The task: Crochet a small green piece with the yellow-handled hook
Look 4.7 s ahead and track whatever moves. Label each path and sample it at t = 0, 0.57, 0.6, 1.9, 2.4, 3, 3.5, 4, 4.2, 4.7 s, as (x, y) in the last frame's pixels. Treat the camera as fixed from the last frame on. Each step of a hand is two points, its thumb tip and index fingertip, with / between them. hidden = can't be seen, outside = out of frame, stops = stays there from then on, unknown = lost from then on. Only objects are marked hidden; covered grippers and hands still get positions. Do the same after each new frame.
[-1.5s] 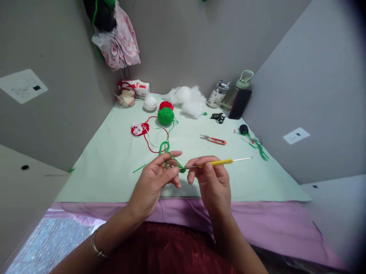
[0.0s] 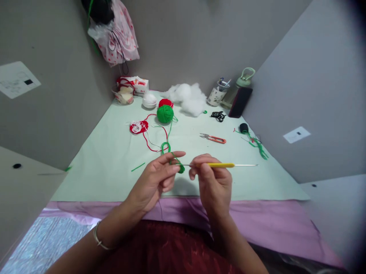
yellow-handled crochet hook: (220, 165) (224, 167) (225, 171) (212, 166) (227, 175) (225, 172) (225, 171) (227, 179) (215, 170) (224, 165)
right hand: (201, 162)/(193, 164) (204, 165)/(195, 164) (203, 167)/(194, 164) (194, 163)/(189, 163) (203, 169)/(194, 165) (205, 167)/(197, 166) (205, 166)/(196, 166) (201, 170)/(194, 165) (198, 166)/(188, 166) (208, 164)/(198, 165)

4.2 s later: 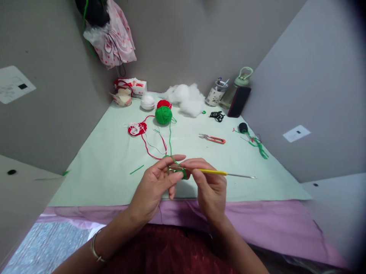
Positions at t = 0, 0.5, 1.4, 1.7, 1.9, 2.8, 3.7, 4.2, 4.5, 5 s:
yellow-handled crochet hook: (213, 172) (222, 166) (224, 173) (192, 203) (227, 178) (223, 190) (213, 179) (221, 177) (225, 182) (220, 176)
small green crochet piece: (184, 174) (180, 172) (180, 174) (176, 172) (175, 169) (179, 169) (182, 171) stops
right hand: (195, 168)/(186, 168) (206, 166)/(196, 166) (205, 170)/(194, 170) (188, 178)/(177, 173) (202, 171)/(194, 167) (197, 179)/(186, 173) (189, 171)/(182, 166) (198, 169)/(191, 167) (201, 172)/(193, 170) (197, 169)/(190, 165)

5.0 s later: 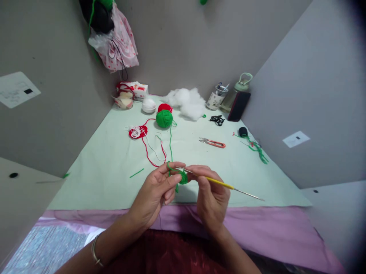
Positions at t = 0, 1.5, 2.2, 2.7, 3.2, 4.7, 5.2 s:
yellow-handled crochet hook: (220, 183) (231, 179) (215, 179) (217, 178) (226, 186) (214, 184) (220, 172)
left hand: (186, 173)/(185, 166) (187, 169)/(183, 171) (182, 175)/(176, 173) (183, 177)/(180, 167) (182, 175)/(176, 174) (186, 181)/(175, 152) (184, 176)/(179, 156)
right hand: (197, 174)/(190, 171) (208, 173)/(200, 172) (197, 174)/(189, 174) (199, 173)/(191, 173) (203, 179)/(193, 177) (190, 177)/(186, 176) (205, 169)/(195, 174)

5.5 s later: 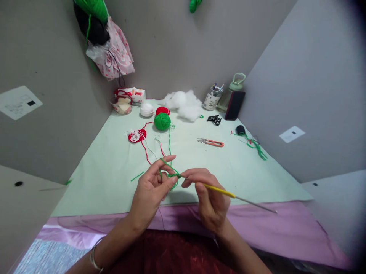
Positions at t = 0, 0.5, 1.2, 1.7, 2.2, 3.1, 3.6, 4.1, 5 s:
yellow-handled crochet hook: (221, 191) (192, 214) (212, 184) (207, 170) (212, 168) (200, 212) (211, 179) (208, 171) (190, 207)
left hand: (179, 174)/(175, 156) (184, 180)/(177, 158) (179, 171)/(180, 161) (183, 175)/(179, 162) (180, 173)/(178, 162) (179, 175)/(176, 160) (181, 174)/(177, 159) (179, 173)/(178, 162) (182, 175)/(176, 158)
right hand: (196, 183)/(185, 184) (181, 189)/(172, 184) (191, 175)/(183, 172) (191, 169)/(184, 169) (201, 166)/(190, 171) (183, 188)/(174, 182) (190, 173)/(182, 172) (192, 169)/(185, 171) (181, 186)/(171, 178)

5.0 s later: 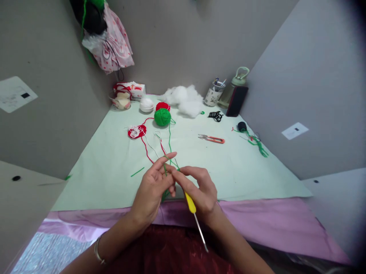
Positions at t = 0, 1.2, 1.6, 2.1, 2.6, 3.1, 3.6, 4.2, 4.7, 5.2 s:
yellow-handled crochet hook: (191, 203) (212, 164) (223, 181) (220, 175) (214, 172) (217, 168) (214, 164) (192, 204) (213, 172) (211, 170)
left hand: (182, 171)/(177, 154) (182, 170)/(182, 162) (180, 171)/(179, 158) (178, 168)/(178, 155) (182, 172)/(182, 158) (177, 168)/(177, 157) (181, 171)/(180, 159) (181, 172)/(176, 153) (182, 172)/(180, 158) (184, 172)/(181, 158)
right hand: (181, 181)/(172, 174) (200, 162)/(190, 165) (199, 175)/(187, 171) (199, 170)/(189, 169) (196, 168)/(187, 168) (197, 166)/(189, 166) (202, 163)/(192, 166) (181, 182)/(171, 176) (193, 168)/(185, 167) (193, 167)/(183, 167)

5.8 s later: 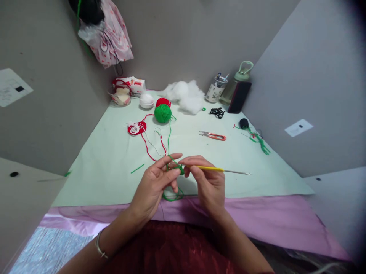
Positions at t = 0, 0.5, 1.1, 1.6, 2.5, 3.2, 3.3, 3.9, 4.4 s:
yellow-handled crochet hook: (211, 169) (221, 166) (223, 174) (207, 189) (220, 184) (206, 190) (199, 195) (214, 169) (211, 168)
right hand: (192, 165)/(184, 164) (202, 164)/(192, 164) (200, 169)/(191, 166) (188, 175)/(181, 169) (194, 175)/(183, 170) (186, 173)/(178, 168) (186, 175)/(177, 170) (194, 166)/(186, 166) (193, 165)/(185, 166)

